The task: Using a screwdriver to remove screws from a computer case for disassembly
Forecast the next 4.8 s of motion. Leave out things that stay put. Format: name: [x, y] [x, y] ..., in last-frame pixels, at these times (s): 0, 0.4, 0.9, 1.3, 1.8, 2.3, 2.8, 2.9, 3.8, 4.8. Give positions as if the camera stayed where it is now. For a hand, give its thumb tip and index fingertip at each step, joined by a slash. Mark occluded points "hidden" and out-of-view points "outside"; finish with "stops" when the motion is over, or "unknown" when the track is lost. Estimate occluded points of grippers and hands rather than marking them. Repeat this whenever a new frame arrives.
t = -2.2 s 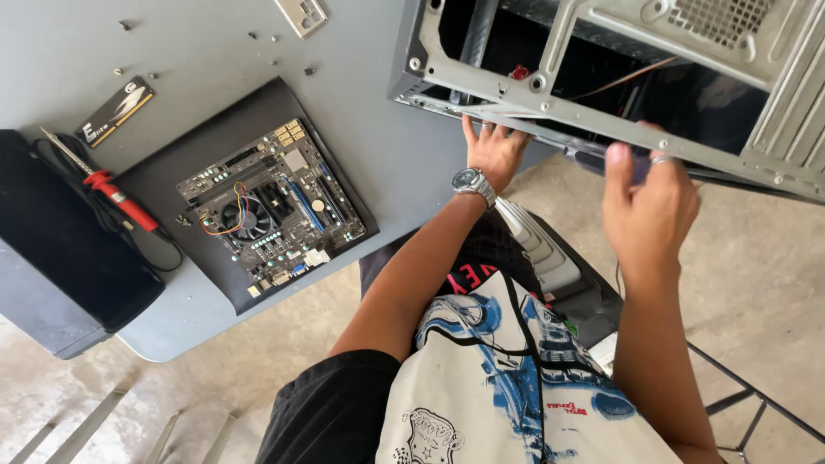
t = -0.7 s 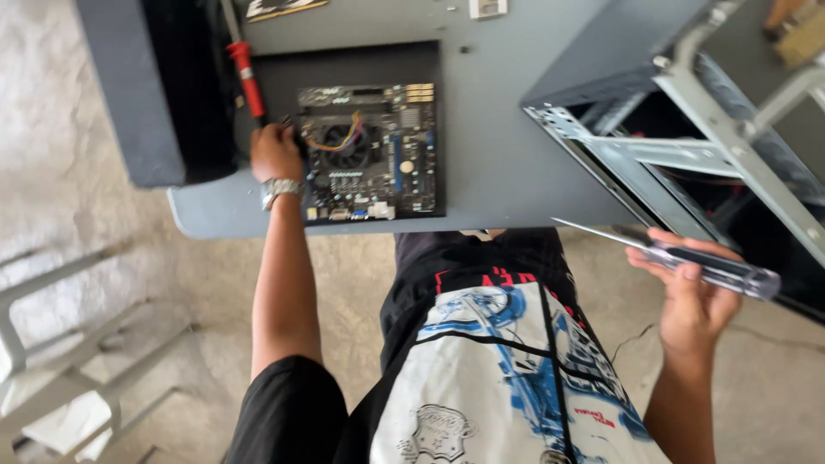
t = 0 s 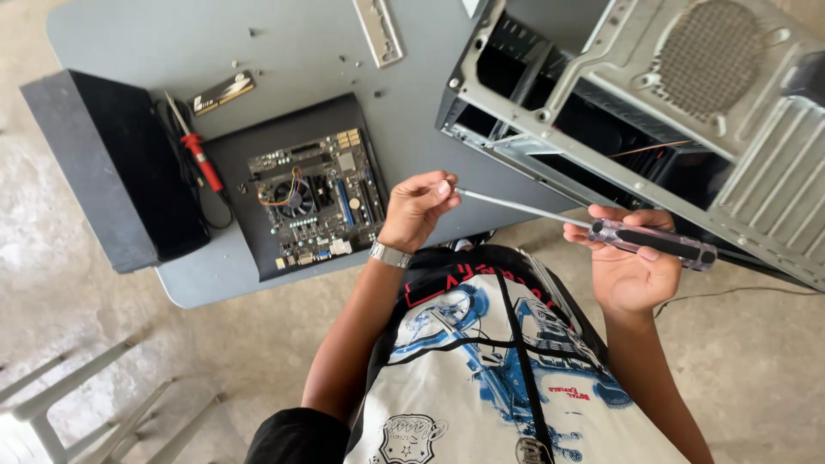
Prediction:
screwdriver with clear purple and black handle: [601, 229] [621, 244] [573, 240] [504, 196] [490, 193] [495, 201] [495, 201] [492, 202] [486, 218] [474, 201]
small metal screw: [455, 189] [473, 189] [471, 177] [459, 138] [450, 151] [458, 156] [461, 156] [459, 156] [456, 158] [460, 145]
left hand: [445, 190]/[445, 176] [466, 195]/[467, 179] [464, 179]/[467, 162] [475, 163]/[479, 161] [461, 152]/[468, 155] [460, 156]/[470, 155] [463, 155]/[467, 148] [462, 155]/[466, 148] [459, 160]/[461, 155] [466, 157]/[470, 154]
right hand: [642, 251]/[631, 221] [666, 270]/[653, 238] [588, 253]/[605, 239] [500, 210]/[520, 201] [485, 201]/[501, 194] [496, 212]/[514, 205] [493, 213]/[512, 205] [491, 213]/[510, 206] [481, 235]/[488, 226] [470, 220]/[469, 209]

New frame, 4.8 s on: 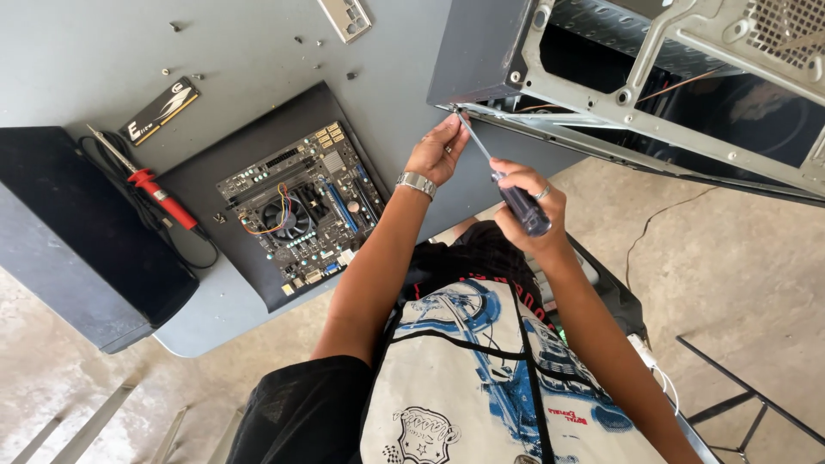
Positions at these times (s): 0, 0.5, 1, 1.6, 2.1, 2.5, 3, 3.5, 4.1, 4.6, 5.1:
screwdriver with clear purple and black handle: [503, 180] [501, 141] [484, 121] [481, 125] [507, 120] [483, 131] [496, 123] [488, 123] [506, 129] [489, 119] [482, 123]
left hand: [456, 120]/[459, 115] [463, 134]/[451, 115] [463, 118]/[466, 114] [466, 121]/[460, 114] [475, 114]/[473, 112] [476, 120]/[469, 115] [470, 118]/[470, 114] [477, 116]/[473, 110] [479, 125]/[485, 109] [473, 117]/[468, 116] [472, 122]/[470, 116]
right hand: [501, 202]/[500, 191] [495, 150]/[505, 138] [493, 160]/[503, 106] [518, 141]/[515, 121] [477, 141]/[545, 129] [487, 125]/[513, 110] [482, 148]/[507, 105] [550, 142]/[506, 129] [505, 142]/[527, 108] [548, 142]/[504, 120] [503, 153]/[487, 121]

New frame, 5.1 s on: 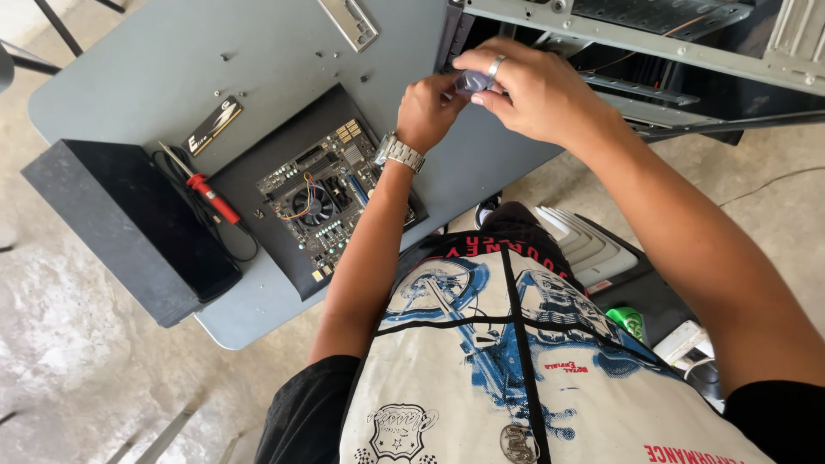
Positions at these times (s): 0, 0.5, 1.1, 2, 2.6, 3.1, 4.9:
screwdriver with clear purple and black handle: [469, 84] [494, 94] [498, 97] [509, 88] [481, 71] [476, 63] hidden
left hand: [467, 94]/[465, 90] [467, 135]/[457, 98] [510, 125]/[486, 87] [503, 93]/[500, 86] [474, 81]/[477, 71] [471, 74]/[468, 83] [264, 213]/[261, 214]
right hand: [483, 96]/[461, 65] [516, 104]/[527, 72] [526, 111]/[539, 79] [544, 107]/[536, 86] [505, 77]/[492, 32] [484, 68]/[497, 19] unknown

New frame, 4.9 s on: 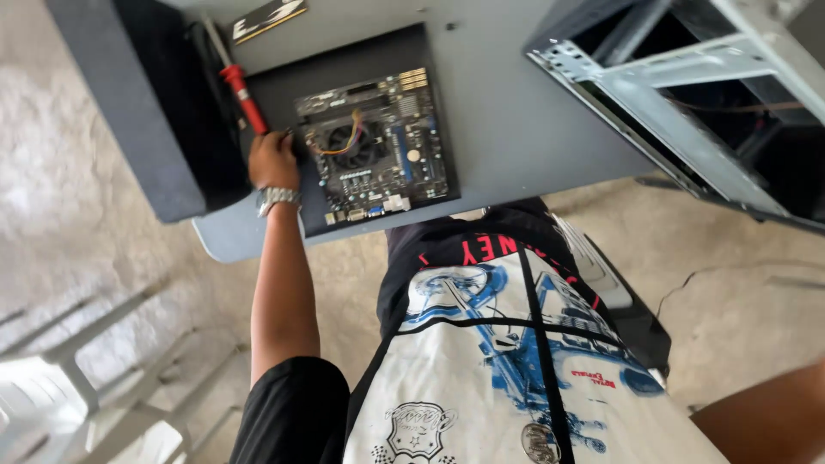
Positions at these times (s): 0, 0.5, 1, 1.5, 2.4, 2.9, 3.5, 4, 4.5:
screwdriver with clear purple and black handle: hidden hidden outside outside outside outside outside outside [783, 248]
small metal screw: hidden hidden [652, 198] [708, 231] [702, 210] [694, 206] [692, 211] [774, 206] [763, 191]
left hand: [288, 134]/[284, 134] [408, 108]/[393, 99] [640, 206]/[650, 190] [692, 231]/[706, 219] [691, 215]/[703, 205] [690, 208]/[697, 204] [685, 212]/[693, 204] [679, 209]/[660, 183] [685, 220]/[686, 192]

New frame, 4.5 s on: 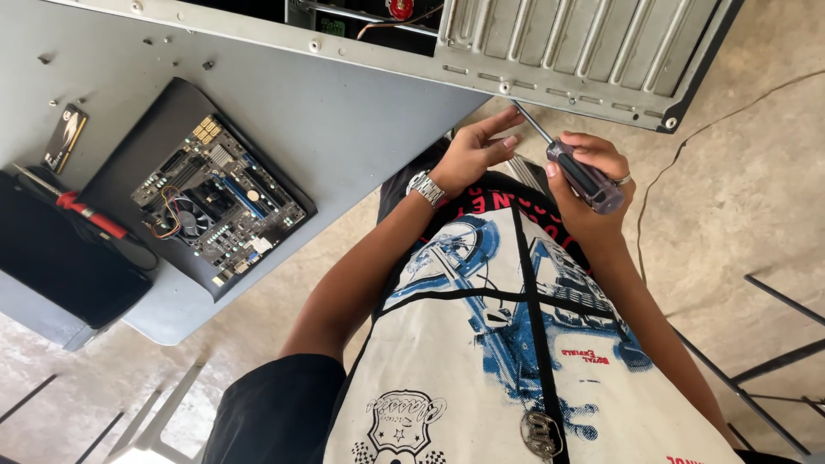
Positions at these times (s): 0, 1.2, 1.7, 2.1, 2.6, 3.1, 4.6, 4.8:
left hand: [516, 140]/[514, 107] [493, 110]/[493, 108] [493, 115]/[495, 112] [492, 115]/[494, 110] [493, 116]/[494, 113] [500, 96]/[479, 96] [497, 95]/[498, 95] [500, 93]/[499, 93]

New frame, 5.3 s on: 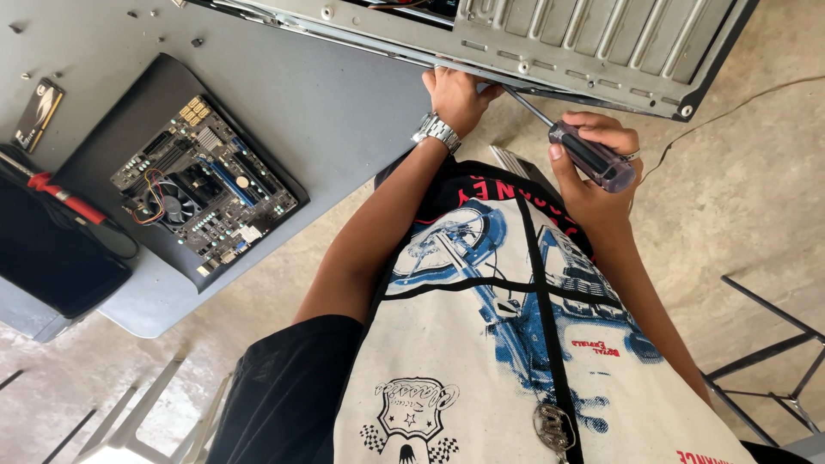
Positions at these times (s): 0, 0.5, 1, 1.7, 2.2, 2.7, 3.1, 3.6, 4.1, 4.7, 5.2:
screwdriver with clear purple and black handle: [561, 133] [558, 133] [554, 132] [545, 132] [546, 127] [539, 125] [527, 126] [519, 131] [515, 134] [512, 138] [521, 129]
left hand: [502, 85]/[495, 83] [505, 86]/[483, 97] [508, 87]/[481, 104] [507, 91]/[491, 74] [507, 97]/[505, 79] [507, 88]/[509, 81] [512, 91]/[506, 95] [512, 95]/[508, 90] [511, 94]/[510, 85] [515, 103]/[499, 87] [510, 104]/[503, 88]
right hand: [555, 146]/[584, 137] [556, 148]/[582, 138] [552, 146]/[578, 135] [542, 147]/[570, 135] [537, 142]/[567, 124] [564, 162]/[617, 133] [544, 168]/[576, 119] [530, 153]/[564, 160] [510, 160]/[557, 139] [536, 168]/[518, 145] [546, 152]/[545, 133]

